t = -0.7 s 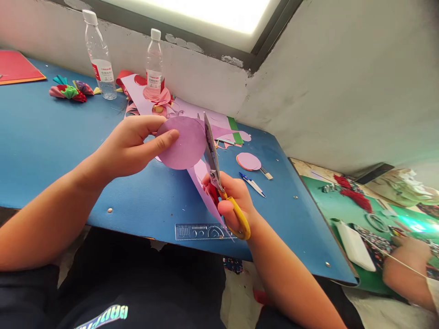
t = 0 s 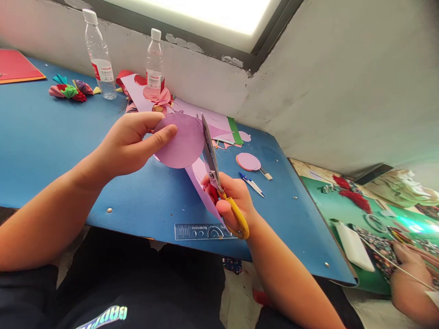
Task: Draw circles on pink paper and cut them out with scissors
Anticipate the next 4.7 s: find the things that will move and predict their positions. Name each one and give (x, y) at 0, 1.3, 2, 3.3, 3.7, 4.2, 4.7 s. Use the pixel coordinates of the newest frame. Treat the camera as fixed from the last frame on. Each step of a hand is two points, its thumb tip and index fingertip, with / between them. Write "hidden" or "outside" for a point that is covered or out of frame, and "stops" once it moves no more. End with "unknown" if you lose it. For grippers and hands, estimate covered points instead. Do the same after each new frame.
pink paper sheet with drawn circles: (199, 178) (195, 175) (191, 184) (192, 186) (192, 186) (191, 185) (185, 188)
left hand: (189, 129)/(152, 148) (186, 119)/(147, 142) (183, 131)/(154, 147) (183, 135)/(153, 151) (182, 133)/(156, 150) stops

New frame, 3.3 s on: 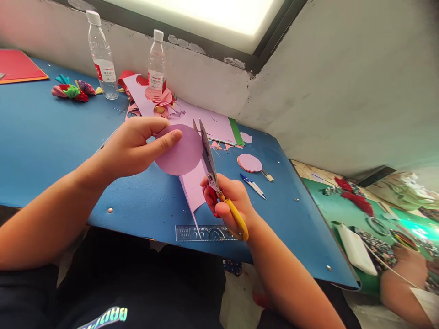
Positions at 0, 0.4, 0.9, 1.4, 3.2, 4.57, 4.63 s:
scissors with red and yellow handles: (215, 185) (215, 185) (214, 184) (215, 183) (236, 160) (239, 161) (239, 161)
pink paper sheet with drawn circles: (193, 186) (193, 187) (192, 186) (186, 189) (173, 187) (179, 203) (179, 203)
left hand: (185, 136)/(155, 151) (184, 134)/(158, 150) (183, 131)/(159, 146) (184, 132)/(152, 144) (166, 154)/(168, 146) (176, 170)/(171, 163) (176, 171)/(172, 165)
right hand: (217, 210)/(198, 190) (217, 210)/(198, 191) (216, 208)/(197, 191) (214, 205)/(198, 190) (235, 151)/(223, 162) (243, 152)/(228, 162) (243, 152)/(228, 162)

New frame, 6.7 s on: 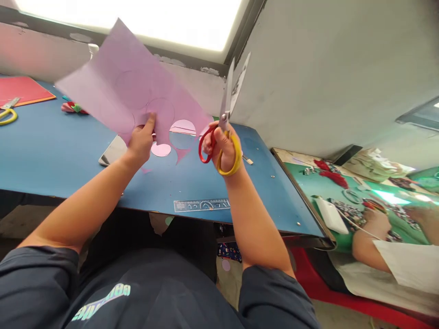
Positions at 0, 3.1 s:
scissors with red and yellow handles: (224, 126) (198, 159)
right hand: (214, 127)/(208, 130) (181, 165)/(189, 165)

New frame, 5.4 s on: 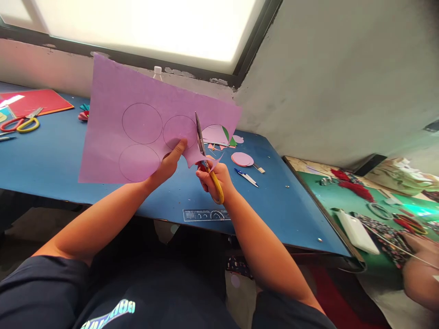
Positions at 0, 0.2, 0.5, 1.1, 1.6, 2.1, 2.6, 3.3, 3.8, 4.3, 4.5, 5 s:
pink paper sheet with drawn circles: (147, 123) (148, 123) (147, 121) (146, 119) (146, 120) (150, 119) (150, 117) (150, 114) (149, 109) (153, 108) (154, 108) (154, 104)
left hand: (189, 135)/(185, 145) (188, 134)/(184, 144) (189, 133)/(185, 146) (186, 133)/(184, 148) (183, 134)/(182, 146) (187, 137)/(183, 154) (183, 137)/(185, 148) (181, 137)/(179, 150) (180, 132)/(167, 156) (184, 137)/(168, 159) (184, 136)/(168, 159) (186, 131)/(166, 157)

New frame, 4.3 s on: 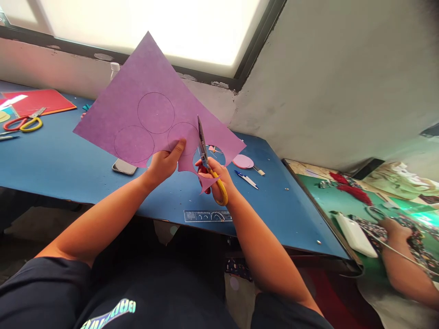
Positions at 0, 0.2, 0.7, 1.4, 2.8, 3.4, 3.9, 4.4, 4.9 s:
pink paper sheet with drawn circles: (156, 110) (157, 110) (157, 106) (163, 106) (168, 104) (172, 105) (173, 104) (174, 105) (176, 105)
left hand: (186, 138)/(170, 160) (186, 138)/(170, 160) (188, 133)/(167, 158) (192, 135)/(168, 157) (189, 132)/(162, 154) (189, 137)/(164, 155) (189, 136)/(162, 155) stops

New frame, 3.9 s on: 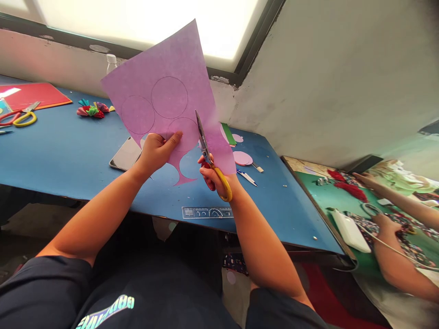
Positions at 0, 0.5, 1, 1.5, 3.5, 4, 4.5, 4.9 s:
pink paper sheet with drawn circles: (171, 98) (172, 99) (175, 99) (172, 94) (182, 107) stops
left hand: (188, 132)/(160, 151) (186, 132)/(159, 149) (186, 131)/(160, 147) (187, 126)/(160, 148) (185, 140)/(161, 149) unknown
right hand: (194, 168)/(200, 163) (195, 168)/(200, 164) (195, 168)/(200, 165) (194, 165)/(199, 163) (202, 164)/(200, 164) stops

